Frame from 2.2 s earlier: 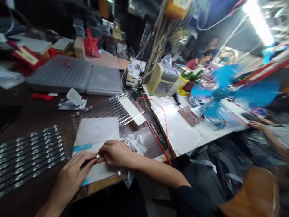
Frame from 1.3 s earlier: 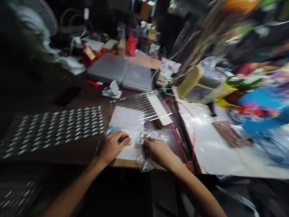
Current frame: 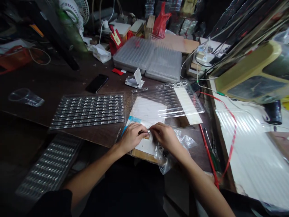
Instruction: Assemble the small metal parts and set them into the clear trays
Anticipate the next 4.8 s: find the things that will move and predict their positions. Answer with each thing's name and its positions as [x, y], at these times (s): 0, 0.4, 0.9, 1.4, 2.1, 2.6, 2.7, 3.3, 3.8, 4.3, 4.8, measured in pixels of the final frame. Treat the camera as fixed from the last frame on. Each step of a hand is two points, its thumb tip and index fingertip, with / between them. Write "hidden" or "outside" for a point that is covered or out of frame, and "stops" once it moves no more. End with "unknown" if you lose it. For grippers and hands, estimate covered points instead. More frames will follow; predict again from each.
small shiny metal part: [148, 132] [117, 95] [118, 92] hidden hidden hidden hidden hidden hidden hidden hidden
small shiny metal part: hidden hidden hidden [132, 90] [141, 120] [142, 133] [142, 133] [143, 133] [135, 128] [147, 127] [143, 124]
left hand: [148, 132]/[146, 133] [117, 97]/[117, 94] [118, 92]/[118, 93] [130, 91]/[131, 89] [140, 120]/[142, 118] [141, 133]/[140, 133] [141, 133]/[142, 132] [141, 134]/[144, 132] [137, 128]/[140, 127] [143, 133]/[150, 125] [143, 125]/[143, 123]
right hand: [153, 129]/[149, 130] [146, 134]/[143, 134] [145, 136]/[141, 136] [167, 145]/[164, 147] [165, 145]/[161, 148] [154, 133]/[148, 133] [153, 133]/[146, 133] [151, 133]/[145, 133] [147, 132]/[143, 132] [153, 140]/[147, 138] [165, 145]/[162, 147]

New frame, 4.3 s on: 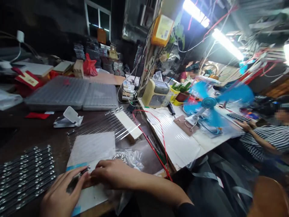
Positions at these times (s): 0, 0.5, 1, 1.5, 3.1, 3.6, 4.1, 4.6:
small shiny metal part: [87, 169] [85, 167] [95, 172] [95, 171] hidden hidden hidden hidden
small shiny metal part: hidden hidden hidden hidden [66, 128] [85, 176] [82, 179] [82, 179]
clear plastic bag of tiny metal pieces: [128, 168] [128, 168] [128, 168] [128, 168] [128, 168] [121, 167] [114, 165] [113, 165]
left hand: [83, 180]/[89, 165] [84, 169]/[85, 166] [95, 173]/[95, 173] [92, 172]/[93, 172] [64, 131]/[65, 131] [78, 181]/[86, 174] [75, 180]/[84, 176] [76, 179]/[85, 177]
right hand: [100, 178]/[93, 182] [118, 174]/[116, 179] [115, 169]/[110, 173] [102, 163]/[97, 168] [118, 161]/[116, 164] [134, 172]/[132, 164] [134, 163]/[127, 162] [123, 149]/[118, 148]

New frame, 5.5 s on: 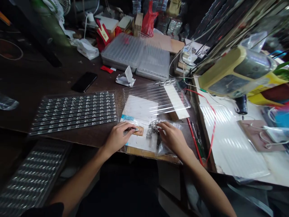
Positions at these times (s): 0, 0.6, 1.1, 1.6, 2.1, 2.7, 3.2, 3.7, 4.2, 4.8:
small shiny metal part: [136, 130] [136, 130] [137, 130] [132, 129] [129, 128] [127, 125] [142, 128] [142, 128] [110, 100] [112, 91]
left hand: [135, 128]/[137, 128] [135, 129]/[136, 129] [135, 130]/[137, 130] [130, 130]/[132, 127] [130, 128]/[131, 126] [127, 125]/[129, 123] [143, 129]/[143, 128] [143, 129]/[144, 128] [112, 102]/[111, 100] [114, 89]/[112, 89]
right hand: [160, 129]/[157, 127] [157, 132]/[156, 133] [161, 136]/[158, 136] [149, 127]/[141, 127] [140, 134]/[132, 132] [139, 135]/[130, 132] [160, 136]/[159, 136] [157, 130]/[152, 129] [138, 136]/[134, 136] [158, 125]/[152, 125]

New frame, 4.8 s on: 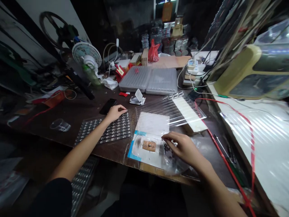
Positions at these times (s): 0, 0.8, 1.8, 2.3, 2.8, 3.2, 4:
small shiny metal part: hidden [133, 110] [146, 121] [145, 143] [148, 145] [143, 140] [145, 139]
left hand: [127, 110]/[126, 110] [132, 110]/[132, 110] [148, 118]/[149, 118] [147, 142]/[147, 142] [149, 146]/[149, 144] [144, 142]/[144, 140] [146, 139]/[146, 138]
right hand: [166, 139]/[161, 139] [173, 151]/[171, 152] [166, 144]/[163, 144] [159, 141]/[155, 141] [156, 144]/[152, 144] [152, 144]/[148, 145] [156, 148]/[153, 145]

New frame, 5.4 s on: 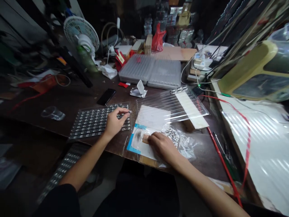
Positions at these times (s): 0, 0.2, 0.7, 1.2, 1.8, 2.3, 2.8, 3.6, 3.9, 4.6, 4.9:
small shiny metal part: [130, 112] [121, 98] [123, 103] hidden hidden hidden hidden hidden hidden hidden hidden
small shiny metal part: hidden hidden hidden [173, 92] [166, 101] [148, 139] [148, 139] [151, 134] [152, 138] [154, 138] [138, 123]
left hand: [128, 113]/[128, 112] [121, 99]/[122, 97] [123, 103]/[123, 104] [169, 94]/[170, 93] [164, 102]/[165, 101] [148, 139]/[148, 137] [148, 141]/[148, 140] [151, 136]/[151, 135] [153, 139]/[153, 139] [153, 139]/[152, 140] [137, 124]/[137, 123]
right hand: [152, 141]/[148, 142] [150, 143]/[148, 144] [169, 144]/[167, 142] [173, 144]/[167, 145] [162, 138]/[156, 137] [156, 135]/[151, 135] [154, 138]/[150, 138] [165, 145]/[165, 144] [170, 149]/[168, 149] [164, 134]/[158, 133] [151, 141]/[147, 141]

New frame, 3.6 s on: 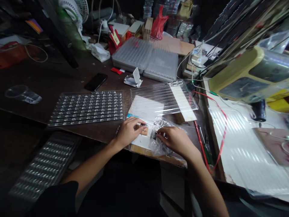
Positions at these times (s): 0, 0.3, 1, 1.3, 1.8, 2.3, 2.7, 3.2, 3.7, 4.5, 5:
small shiny metal part: [144, 125] [145, 128] [147, 128] [133, 113] [121, 91] hidden hidden hidden hidden hidden hidden
small shiny metal part: hidden hidden hidden hidden hidden hidden [169, 82] [152, 98] [140, 130] [141, 130] [134, 126]
left hand: [144, 126]/[144, 126] [146, 129]/[146, 129] [145, 130]/[145, 130] [131, 114]/[131, 113] [121, 90]/[121, 90] [125, 87]/[125, 87] [169, 83]/[169, 81] [149, 98]/[153, 97] [142, 130]/[143, 129] [141, 132]/[142, 129] [135, 125]/[136, 124]
right hand: [157, 135]/[157, 134] [161, 139]/[159, 139] [156, 125]/[151, 124] [144, 131]/[140, 131] [150, 129]/[146, 128] [162, 134]/[159, 136] [165, 134]/[158, 134] [159, 131]/[153, 131] [151, 125]/[146, 125] [146, 128]/[142, 127] [140, 133]/[138, 132]

